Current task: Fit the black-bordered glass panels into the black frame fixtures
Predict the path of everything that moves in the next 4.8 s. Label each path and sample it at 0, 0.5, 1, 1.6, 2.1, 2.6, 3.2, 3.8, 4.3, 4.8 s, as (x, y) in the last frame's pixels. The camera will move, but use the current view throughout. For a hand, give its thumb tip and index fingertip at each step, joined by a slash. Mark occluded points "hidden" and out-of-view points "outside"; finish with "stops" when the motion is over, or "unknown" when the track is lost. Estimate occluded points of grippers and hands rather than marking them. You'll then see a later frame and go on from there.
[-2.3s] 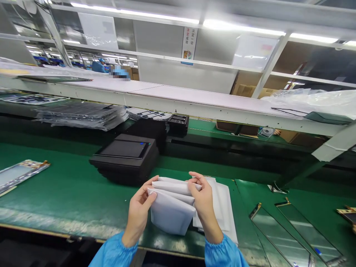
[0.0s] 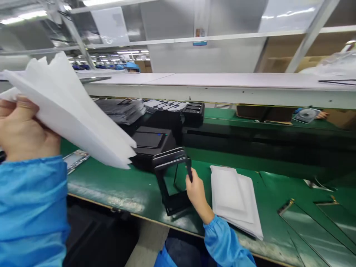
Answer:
bunch of white foam sleeves: (235, 199) (235, 199) (235, 199) (235, 199) (235, 199) (232, 183) (234, 184) (239, 183) (241, 178) (239, 178)
stack of black plastic frames: (173, 181) (181, 182) (182, 193) (179, 184) (181, 179) stops
right hand: (186, 178)/(185, 168) (189, 180)/(195, 168) (189, 187)/(190, 175) (164, 181)/(163, 176) (248, 183)/(250, 177) (240, 189)/(253, 174) (253, 181)/(247, 178) (266, 175)/(255, 175) (271, 173)/(260, 170) (258, 180)/(254, 171)

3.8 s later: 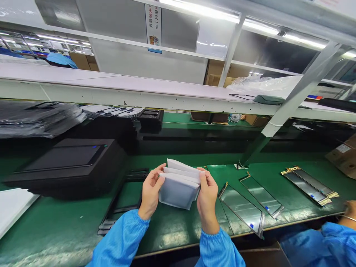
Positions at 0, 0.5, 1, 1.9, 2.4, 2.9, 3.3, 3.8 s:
bunch of white foam sleeves: (180, 185) (179, 181) (179, 181) (74, 98) (43, 149) (3, 216) stops
stack of black plastic frames: hidden hidden hidden (173, 186) (175, 200) (175, 194) (171, 204) (174, 194)
left hand: (164, 174)/(163, 175) (165, 162)/(164, 166) (167, 157)/(166, 161) outside/(12, 94) unknown
right hand: (202, 172)/(196, 174) (204, 169)/(198, 168) (194, 178)/(194, 170) (179, 181)/(181, 180) (178, 185)/(180, 185) (182, 194)/(183, 193) (180, 200)/(181, 201) (228, 208)/(231, 199)

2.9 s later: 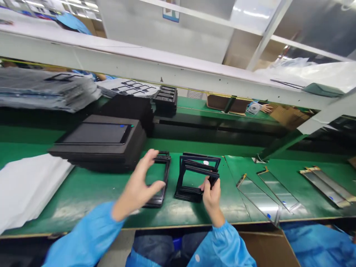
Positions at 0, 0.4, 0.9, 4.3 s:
stack of black plastic frames: (197, 178) (197, 187) (195, 178) (200, 175)
left hand: (173, 182)/(162, 153) (191, 179)/(189, 174) (211, 176)/(210, 174) (193, 195)/(197, 182)
right hand: (205, 179)/(205, 178) (205, 185)/(205, 185) (247, 197)/(248, 189) unknown

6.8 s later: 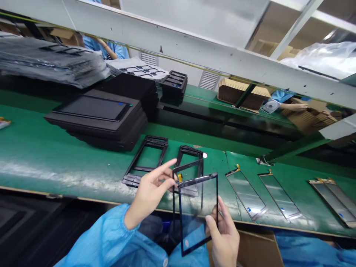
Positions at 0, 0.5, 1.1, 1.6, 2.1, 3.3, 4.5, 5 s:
black-bordered glass panel: (199, 214) (198, 213) (197, 209) (194, 207) (193, 204) (186, 218) (185, 208) (186, 216)
single black plastic frame: (189, 197) (190, 205) (193, 208) (192, 207) (192, 204) (186, 218) (185, 208) (186, 216)
left hand: (175, 179)/(178, 163) (177, 182)/(180, 170) (179, 184)/(181, 172) (178, 181)/(179, 170) (179, 180)/(179, 169) (177, 192)/(184, 180) (174, 188)/(176, 180) (170, 192)/(170, 184)
right hand: (208, 214)/(215, 199) (207, 214)/(215, 199) (207, 211)/(214, 195) (204, 208)/(211, 193) (204, 208)/(211, 193) (206, 190)/(205, 185) (222, 193)/(212, 199) (226, 199)/(218, 210)

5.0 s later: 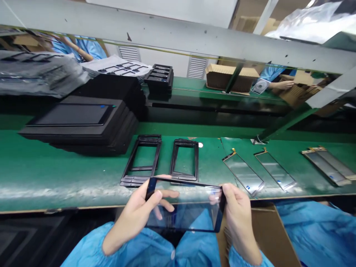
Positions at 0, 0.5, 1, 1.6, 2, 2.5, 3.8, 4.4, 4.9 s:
black-bordered glass panel: (185, 205) (175, 218) (166, 236) (147, 192) (160, 185) (179, 207) (195, 198) (190, 188) (190, 192)
single black plastic frame: (185, 205) (175, 218) (166, 236) (147, 192) (160, 185) (179, 207) (195, 198) (190, 188) (190, 192)
left hand: (165, 185)/(166, 178) (177, 200)/(186, 191) (173, 197)/(183, 189) (145, 167)/(153, 165) (156, 175)/(164, 164) (162, 185)/(163, 162) (182, 171)/(184, 172) (160, 167)/(162, 162) (161, 174)/(162, 172)
right hand: (221, 182)/(215, 193) (205, 199)/(201, 192) (200, 190)/(189, 185) (177, 160)/(170, 174) (196, 159)/(186, 158) (213, 192)/(212, 184) (216, 176)/(211, 169) (211, 184)/(207, 179) (218, 183)/(218, 175)

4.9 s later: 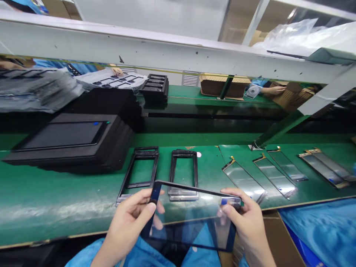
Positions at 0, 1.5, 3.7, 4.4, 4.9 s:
black-bordered glass panel: (192, 217) (85, 113) stops
single black plastic frame: (192, 217) (85, 113) stops
black-bordered glass panel: (244, 181) (243, 180) (202, 217) (195, 214) (192, 216)
single black plastic frame: hidden hidden (188, 210) (194, 214) (192, 216)
left hand: (160, 199)/(161, 193) (148, 136)/(148, 134) (176, 195)/(178, 177) (175, 194)/(174, 174) (175, 194)/(175, 177)
right hand: (220, 203)/(220, 193) (242, 191)/(245, 184) (211, 208)/(215, 190) (206, 210)/(212, 190) (208, 208)/(213, 190)

